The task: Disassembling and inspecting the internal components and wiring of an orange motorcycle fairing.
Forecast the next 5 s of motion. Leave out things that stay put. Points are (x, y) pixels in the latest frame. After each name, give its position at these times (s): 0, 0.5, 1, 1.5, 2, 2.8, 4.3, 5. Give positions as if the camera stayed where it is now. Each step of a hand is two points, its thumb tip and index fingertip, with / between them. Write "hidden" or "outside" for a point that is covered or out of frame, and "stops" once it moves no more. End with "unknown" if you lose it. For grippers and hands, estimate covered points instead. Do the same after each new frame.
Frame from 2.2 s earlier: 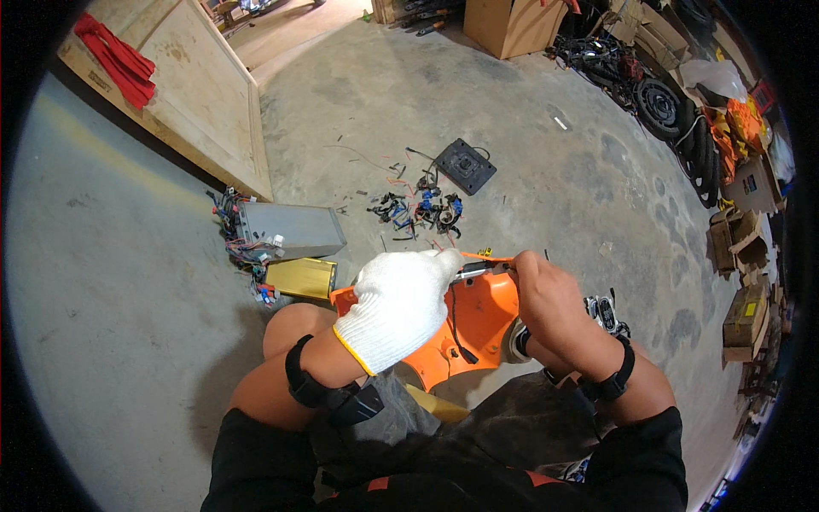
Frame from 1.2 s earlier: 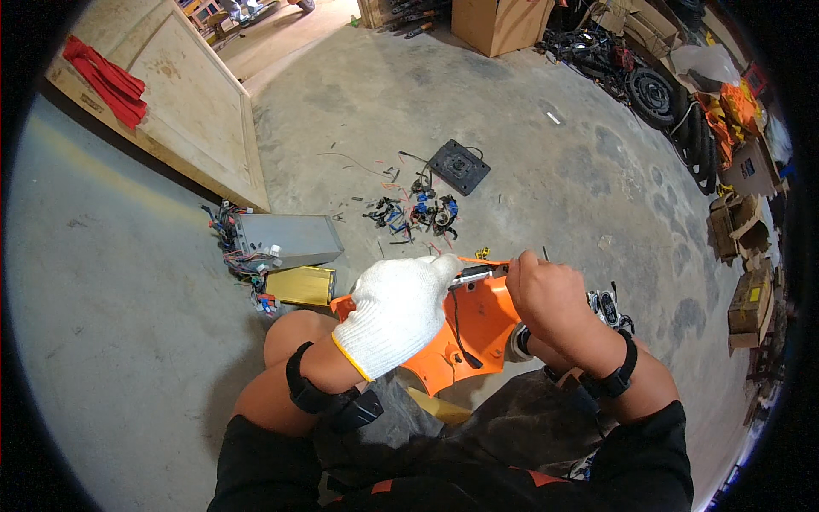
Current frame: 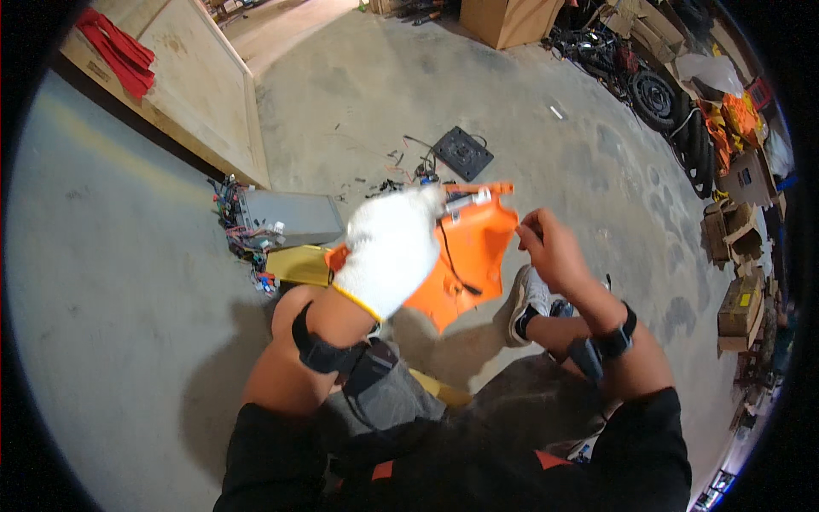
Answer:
orange motorcycle fairing: (450, 256) (434, 227) (407, 217) (441, 191) (502, 172) (516, 247) (465, 171) (456, 177)
left hand: (421, 220)/(437, 199) (397, 202)/(399, 187) (368, 199)/(370, 189) (396, 170)/(400, 153) (442, 172)/(438, 142) (485, 189)/(482, 178) (416, 100)/(429, 97) (418, 106)/(419, 100)
right hand: (521, 229)/(524, 226) (466, 305)/(471, 312) (500, 253)/(499, 260) (535, 182)/(529, 197) (559, 156)/(554, 174) (554, 203)/(572, 219) (505, 265)/(505, 251) (499, 273)/(500, 260)

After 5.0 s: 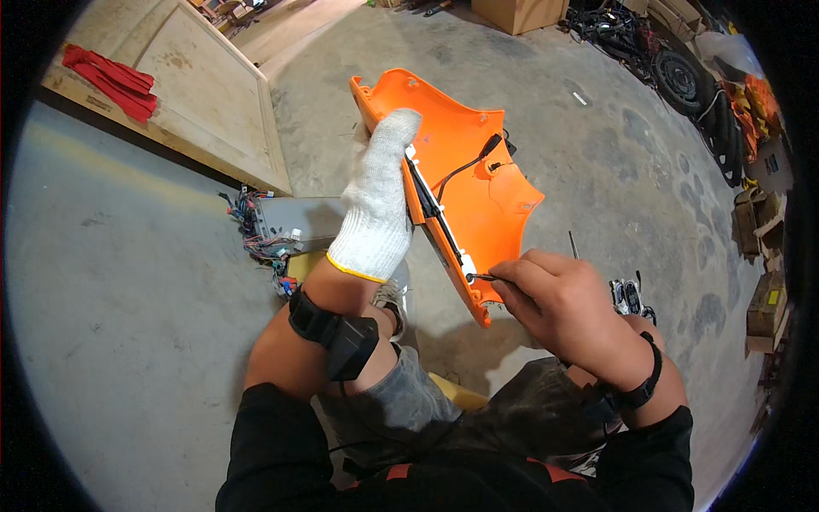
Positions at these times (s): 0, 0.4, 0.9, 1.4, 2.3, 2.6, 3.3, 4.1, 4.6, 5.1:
orange motorcycle fairing: (458, 186) (453, 187) (451, 188) (448, 179) (441, 158) (436, 170) (479, 271) (436, 200) (457, 264) (444, 187)
right hand: (504, 291)/(506, 278) (503, 295)/(505, 281) (498, 306)/(501, 296) (493, 307)/(501, 298) (474, 254)/(485, 302) (461, 279)/(484, 307) (448, 355)/(483, 344) (465, 291)/(484, 292) (473, 331)/(477, 320) (475, 259)/(480, 306)

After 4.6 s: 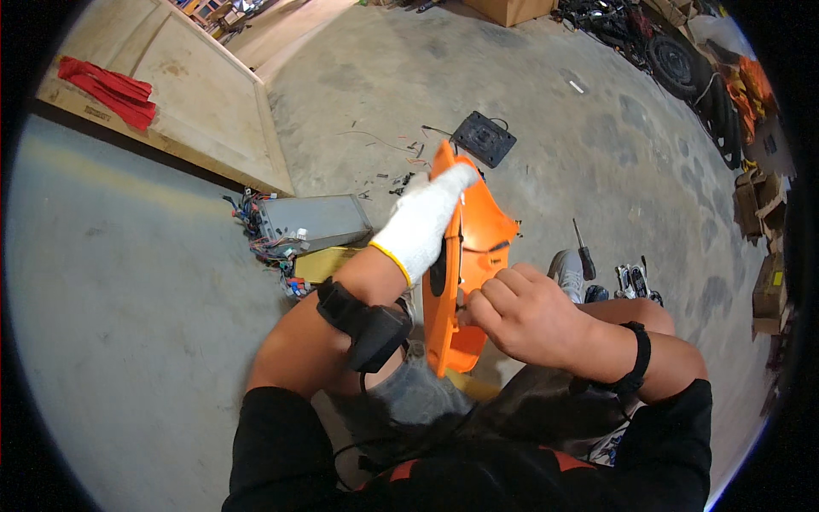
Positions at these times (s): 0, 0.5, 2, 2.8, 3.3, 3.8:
orange motorcycle fairing: (466, 253) (449, 177) (460, 212) (458, 211) (455, 211) (462, 209)
small black hex key: hidden (484, 266) (476, 284) (470, 287) (466, 289) hidden
left hand: (471, 171)/(457, 188) (435, 118)/(395, 106) (447, 130)/(428, 133) (445, 131)/(422, 130) (441, 135)/(416, 134) (449, 134)/(426, 130)
right hand: (485, 318)/(488, 307) (483, 247)/(490, 294) (481, 300)/(499, 287) (478, 290)/(494, 281) (484, 308)/(487, 288) (476, 289)/(485, 279)

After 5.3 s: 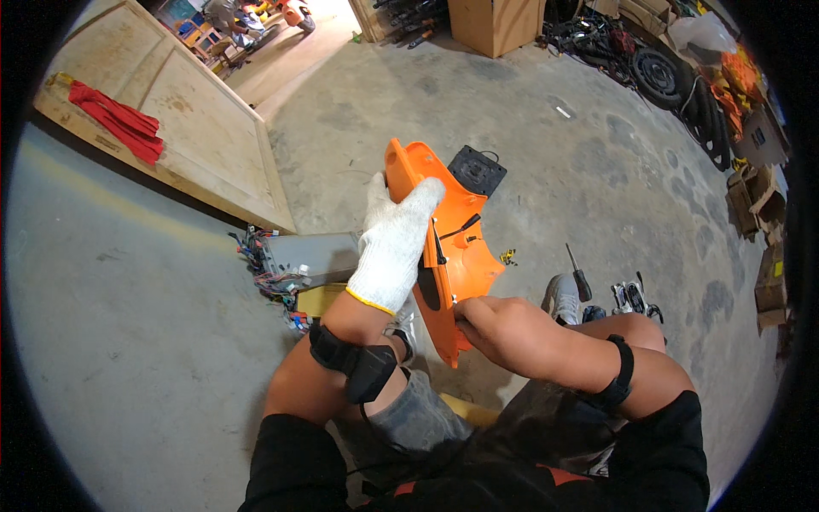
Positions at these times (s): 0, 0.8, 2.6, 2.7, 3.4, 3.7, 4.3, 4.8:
orange motorcycle fairing: (450, 246) (431, 240) (338, 273) (349, 277) (353, 236) (376, 245) (483, 437) (538, 356)
left hand: (439, 185)/(413, 176) (402, 167)/(400, 171) (273, 260)/(279, 257) (271, 261)/(275, 259) (279, 189)/(301, 174) (283, 194)/(304, 198) (371, 421)/(444, 357) (463, 387)/(498, 349)
right hand: (468, 332)/(467, 313) (535, 239)/(535, 241) (553, 333)/(569, 327) (553, 325)/(568, 320) (564, 284)/(578, 287) (553, 257)/(564, 258) (581, 406)/(562, 417) (602, 376)/(598, 391)

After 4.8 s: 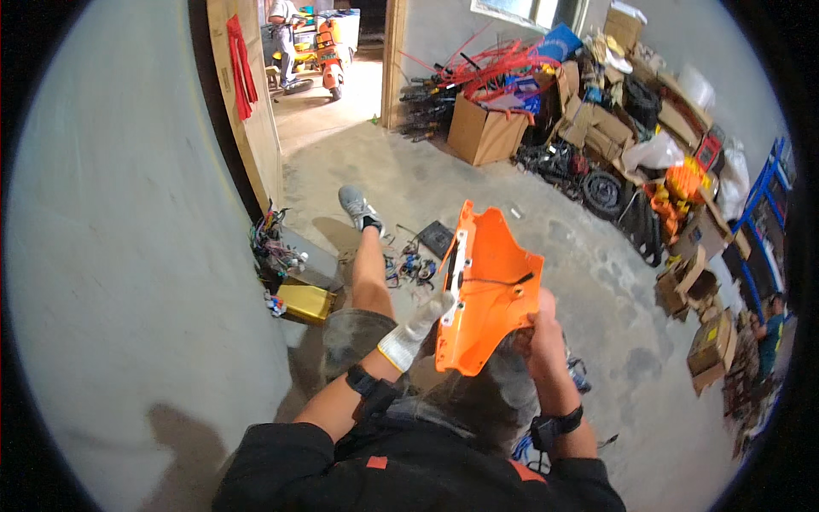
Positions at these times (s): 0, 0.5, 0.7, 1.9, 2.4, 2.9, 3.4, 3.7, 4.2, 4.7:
orange motorcycle fairing: (488, 288) (448, 302) (444, 307) (438, 297) (443, 301) (450, 305) (442, 304) (437, 300) (440, 288) (431, 305)
left hand: (440, 303)/(460, 292) (429, 326)/(436, 314) (430, 327)/(427, 316) (416, 323)/(415, 318) (415, 325)/(414, 310) (425, 330)/(419, 308) (411, 324)/(410, 304) (413, 329)/(411, 310) (423, 321)/(416, 294) (406, 305)/(414, 307)
right hand: (531, 310)/(530, 319) (489, 316)/(482, 325) (479, 319)/(473, 325) (423, 326)/(425, 342) (422, 323)/(423, 343) (426, 331)/(429, 334) (421, 327)/(424, 333) (416, 321)/(421, 329) (423, 321)/(431, 329) (426, 346)/(426, 345)

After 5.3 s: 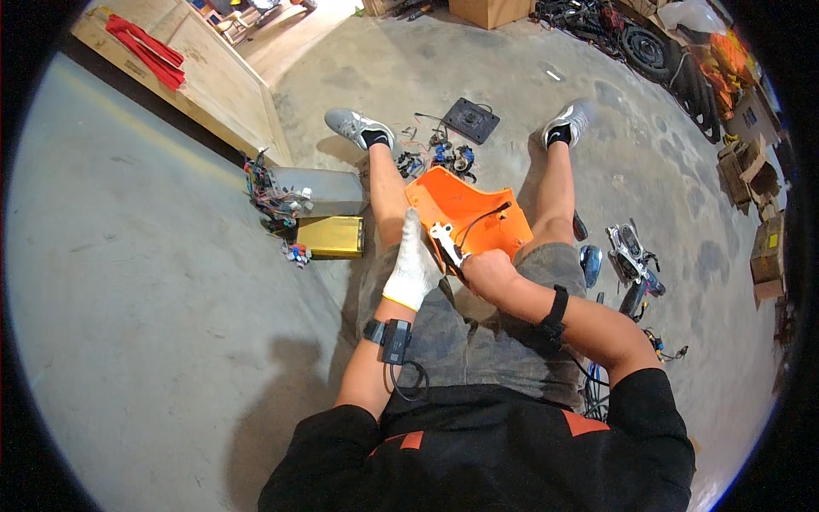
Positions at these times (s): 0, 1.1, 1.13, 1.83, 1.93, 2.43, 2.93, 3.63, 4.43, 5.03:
orange motorcycle fairing: (470, 223) (452, 227) (450, 224) (445, 220) (448, 219) (448, 220) (449, 220) (451, 217) (444, 211) (445, 203)
left hand: (408, 209)/(443, 206) (415, 228)/(431, 226) (411, 225)/(430, 222) (410, 226)/(429, 223) (415, 226)/(433, 224) (413, 226)/(431, 219) (412, 219)/(433, 216) (403, 217)/(431, 211) (414, 224)/(426, 223) (420, 217)/(438, 211)
right hand: (473, 278)/(477, 278) (460, 265)/(471, 262) (460, 259)/(472, 257) (469, 240)/(477, 247) (468, 242)/(480, 247) (471, 242)/(483, 248) (469, 242)/(477, 258) (468, 257)/(465, 247) (458, 250)/(463, 241) (425, 279)/(428, 269)

